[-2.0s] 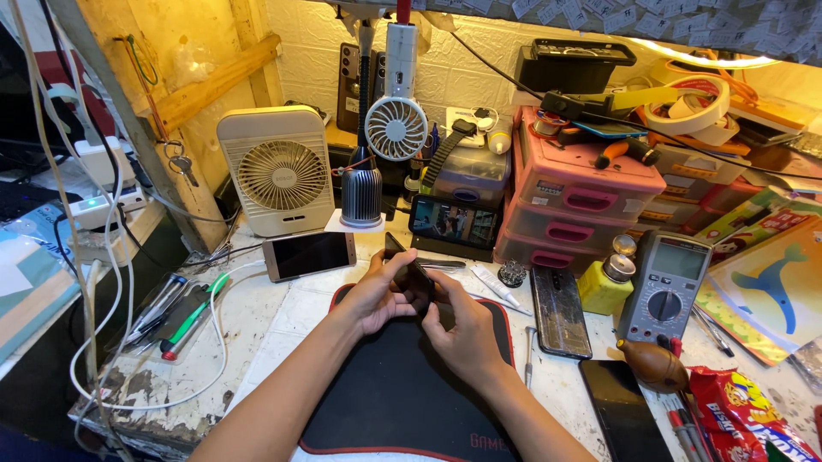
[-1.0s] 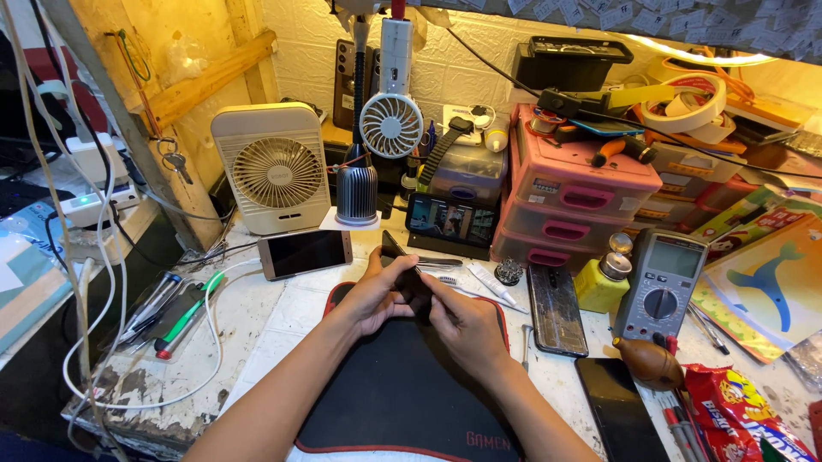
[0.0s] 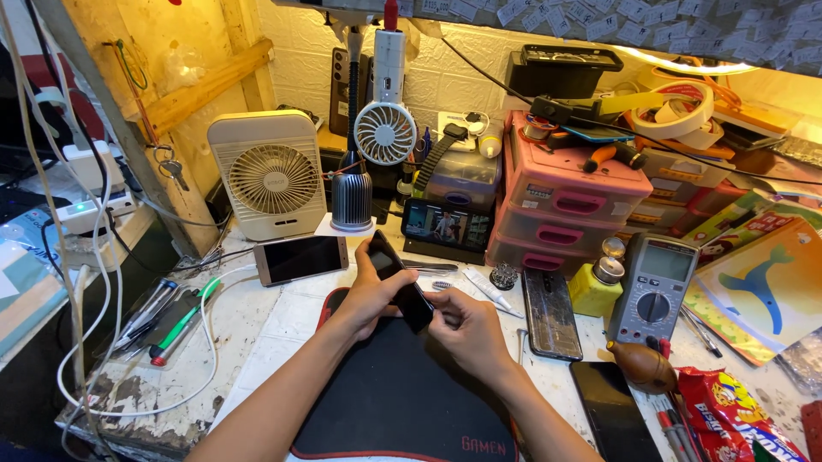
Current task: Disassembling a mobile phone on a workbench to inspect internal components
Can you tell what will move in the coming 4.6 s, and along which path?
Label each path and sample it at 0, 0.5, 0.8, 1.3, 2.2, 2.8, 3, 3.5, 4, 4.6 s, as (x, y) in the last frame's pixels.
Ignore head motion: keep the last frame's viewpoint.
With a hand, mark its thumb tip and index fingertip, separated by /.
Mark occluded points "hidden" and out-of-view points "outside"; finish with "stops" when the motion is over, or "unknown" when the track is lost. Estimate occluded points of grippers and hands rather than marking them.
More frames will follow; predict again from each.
black smartphone body: (399, 282) (399, 278) (401, 277) (409, 278) (416, 280) (418, 283) (419, 283) (422, 284) (426, 288) (427, 292)
left hand: (417, 271)/(374, 242) (419, 278)/(375, 237) (423, 285)/(384, 236) (433, 297)/(403, 231) (419, 310)/(413, 225) (432, 324)/(418, 228) (433, 325)/(420, 228) (436, 328)/(423, 232) (441, 328)/(427, 236) (436, 336)/(429, 246)
right hand: (434, 313)/(423, 295) (434, 318)/(426, 298) (431, 318)/(426, 302) (434, 313)/(429, 306) (435, 317)/(430, 291) (431, 319)/(427, 302) (432, 319)/(432, 277) (437, 314)/(436, 283) (442, 310)/(439, 292) (446, 315)/(445, 273)

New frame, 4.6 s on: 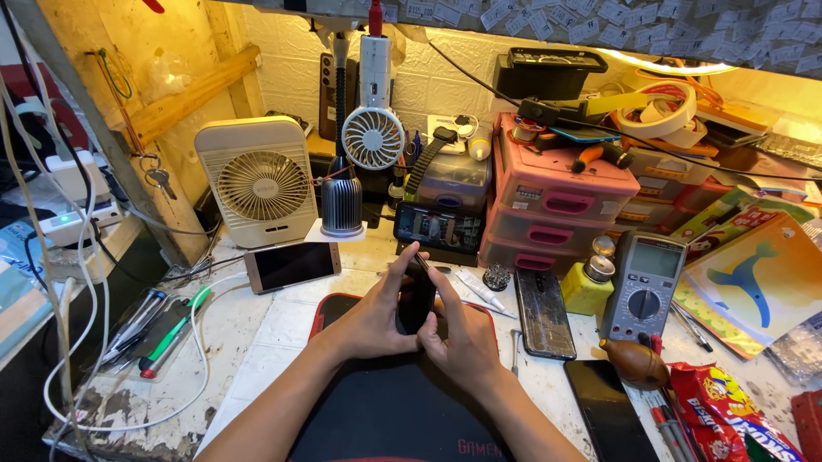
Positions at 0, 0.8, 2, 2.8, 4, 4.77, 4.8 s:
black smartphone body: (416, 294) (420, 299) (411, 296) (404, 304) stops
left hand: (426, 338)/(416, 247) (434, 339)/(427, 257) (420, 327)/(417, 249) (420, 329)/(411, 270) (415, 328)/(407, 276) stops
right hand: (435, 316)/(433, 274) (444, 308)/(440, 287) (445, 292)/(434, 278) (430, 311)/(411, 286) (432, 314)/(412, 298) (430, 318)/(411, 305) (429, 317)/(411, 305)

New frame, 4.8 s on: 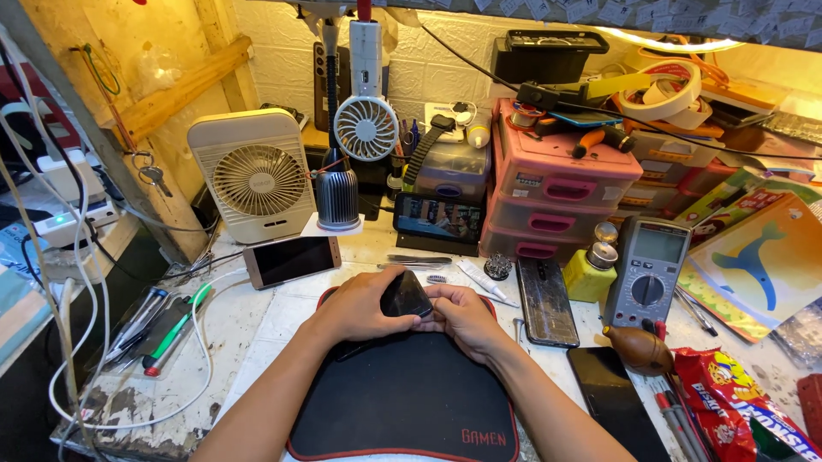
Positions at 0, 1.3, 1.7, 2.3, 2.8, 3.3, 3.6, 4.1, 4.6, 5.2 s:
black smartphone body: (401, 300) (402, 318) (403, 326) (402, 286) (393, 283) (387, 282) (384, 277) (397, 289) (404, 306) (392, 309)
left hand: (417, 321)/(406, 271) (424, 330)/(431, 273) (407, 286)/(415, 280) (391, 250)/(375, 245) (390, 257)/(383, 247) (389, 260)/(373, 232) (395, 265)/(370, 231) (399, 269)/(390, 225) (409, 315)/(409, 260) (389, 295)/(386, 261)
right hand: (430, 308)/(412, 297) (435, 307)/(420, 290) (439, 302)/(424, 292) (431, 306)/(421, 290) (423, 306)/(412, 292) (417, 317)/(412, 310) (410, 311)/(407, 301) (411, 295)/(404, 284) (382, 329)/(399, 265) (392, 322)/(398, 276)

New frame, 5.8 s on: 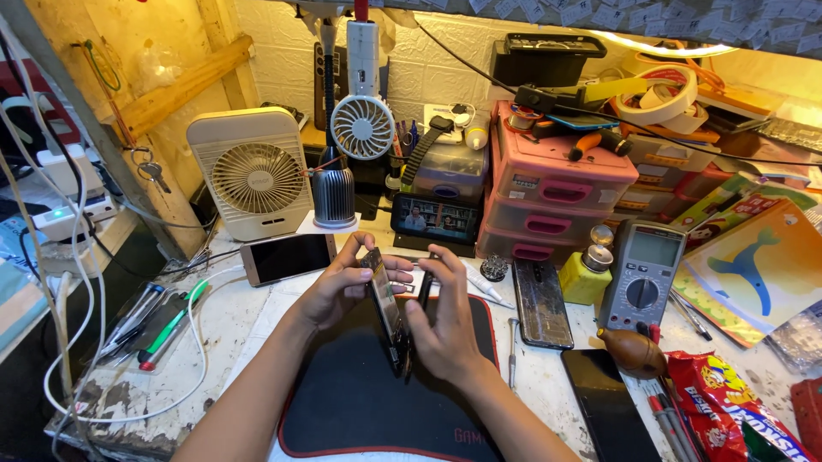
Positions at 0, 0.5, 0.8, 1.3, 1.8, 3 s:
black smartphone body: (387, 309) (384, 309) (371, 306) (374, 313) (373, 315) (374, 320)
black phone cover panel: (419, 314) (424, 309) (429, 298) (434, 298) (436, 297) (477, 283)
left hand: (371, 275)/(371, 254) (363, 274)/(370, 249) (361, 266)/(389, 238) (385, 269)/(402, 254) (383, 268)/(402, 255) (381, 272)/(386, 266)
right hand: (410, 303)/(420, 265) (423, 292)/(434, 252) (442, 285)/(444, 244) (443, 271)/(438, 256) (451, 266)/(441, 255) (490, 256)/(491, 243)

